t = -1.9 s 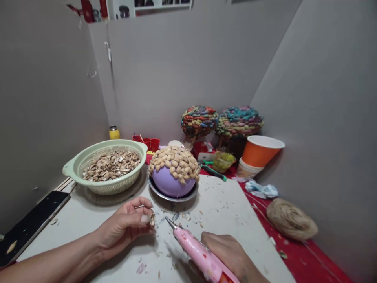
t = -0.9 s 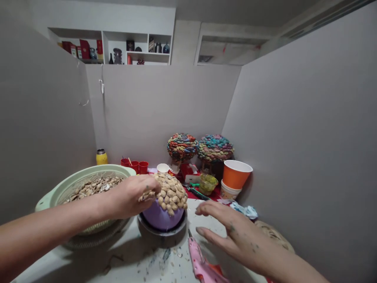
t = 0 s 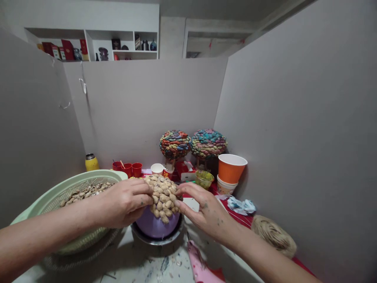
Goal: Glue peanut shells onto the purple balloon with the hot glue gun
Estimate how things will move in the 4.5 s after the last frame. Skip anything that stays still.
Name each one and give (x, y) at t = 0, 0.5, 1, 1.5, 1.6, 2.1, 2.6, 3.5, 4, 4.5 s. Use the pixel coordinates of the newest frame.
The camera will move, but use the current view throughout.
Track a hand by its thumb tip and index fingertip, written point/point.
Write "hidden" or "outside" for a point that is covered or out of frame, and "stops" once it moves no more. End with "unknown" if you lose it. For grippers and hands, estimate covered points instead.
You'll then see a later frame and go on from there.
left hand: (146, 204)/(154, 209) (139, 197)/(146, 197) (142, 200)/(147, 205) (139, 190)/(144, 190) (139, 187)/(146, 177) (143, 199)/(153, 182) (143, 198)/(154, 182) (146, 200)/(154, 182) stops
right hand: (178, 200)/(175, 197) (176, 198)/(174, 198) (160, 200)/(154, 203) (154, 203)/(148, 203) (153, 204)/(148, 205) (151, 202)/(150, 206) (152, 203)/(152, 209) (158, 214)/(149, 207) (157, 215)/(147, 208) (164, 202)/(159, 186)

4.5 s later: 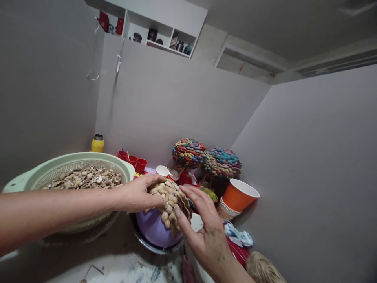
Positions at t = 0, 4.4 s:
pink hot glue gun: (188, 271) (245, 247)
left hand: (163, 203)/(170, 185) (147, 258)/(154, 251)
right hand: (181, 209)/(180, 191) (230, 247)/(212, 244)

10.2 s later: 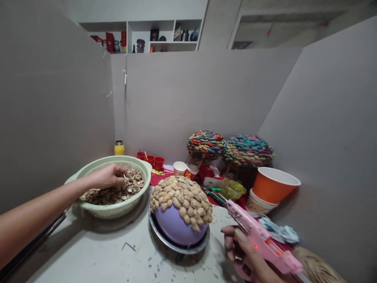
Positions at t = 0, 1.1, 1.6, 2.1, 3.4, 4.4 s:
pink hot glue gun: (260, 238) (258, 238) (261, 240) (267, 243) (276, 252) (282, 279)
peanut shell: hidden hidden (111, 177) (110, 176) outside (213, 282)
left hand: (128, 183)/(128, 182) (111, 180)/(112, 176) (110, 178)/(117, 172) (114, 178)/(118, 174) outside outside/(217, 265)
right hand: (232, 230)/(223, 233) (228, 232)/(220, 233) (230, 231)/(222, 234) (238, 237)/(227, 238) (247, 242)/(229, 237) (238, 276)/outside

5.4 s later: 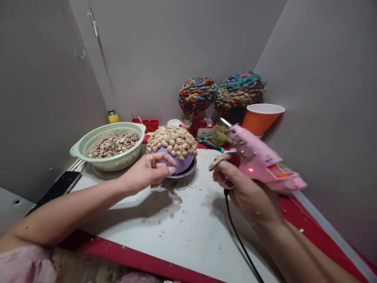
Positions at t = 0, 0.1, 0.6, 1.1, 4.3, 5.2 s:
pink hot glue gun: (259, 157) (263, 154) (261, 153) (267, 151) (233, 159) (227, 179)
peanut shell: (217, 161) (220, 158) (221, 158) (224, 156) (205, 166) (192, 179)
left hand: (178, 170)/(173, 168) (165, 165)/(162, 162) (155, 204)/(162, 202) (177, 247)/(190, 261) (133, 141)/(137, 138) (189, 183)/(188, 175)
right hand: (217, 161)/(215, 164) (221, 157)/(221, 161) (224, 156)/(226, 158) (226, 156)/(227, 158) (210, 164)/(205, 168) (201, 184)/(203, 199)

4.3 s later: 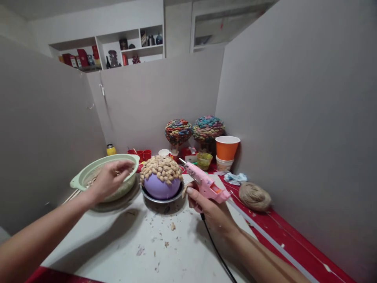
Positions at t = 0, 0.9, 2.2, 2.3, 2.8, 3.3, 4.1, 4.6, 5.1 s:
pink hot glue gun: (204, 182) (198, 196) (204, 207) (202, 207) (204, 199) (213, 175) (202, 191) stops
peanut shell: (186, 189) (175, 198) (173, 200) (174, 200) (175, 206) (169, 193) (177, 198) hidden hidden
left hand: (131, 171)/(135, 168) (172, 201)/(171, 195) (173, 203)/(166, 196) (174, 202)/(166, 195) (176, 208)/(170, 198) (171, 191)/(166, 190) (176, 203)/(174, 198) (148, 181)/(148, 180) (153, 177)/(153, 179)
right hand: (188, 186)/(188, 191) (180, 200)/(186, 215) (182, 203)/(190, 214) (184, 202)/(194, 214) (190, 196)/(200, 206) (198, 178)/(203, 190) (185, 194)/(182, 201) (185, 189)/(182, 196) (185, 190)/(184, 198)

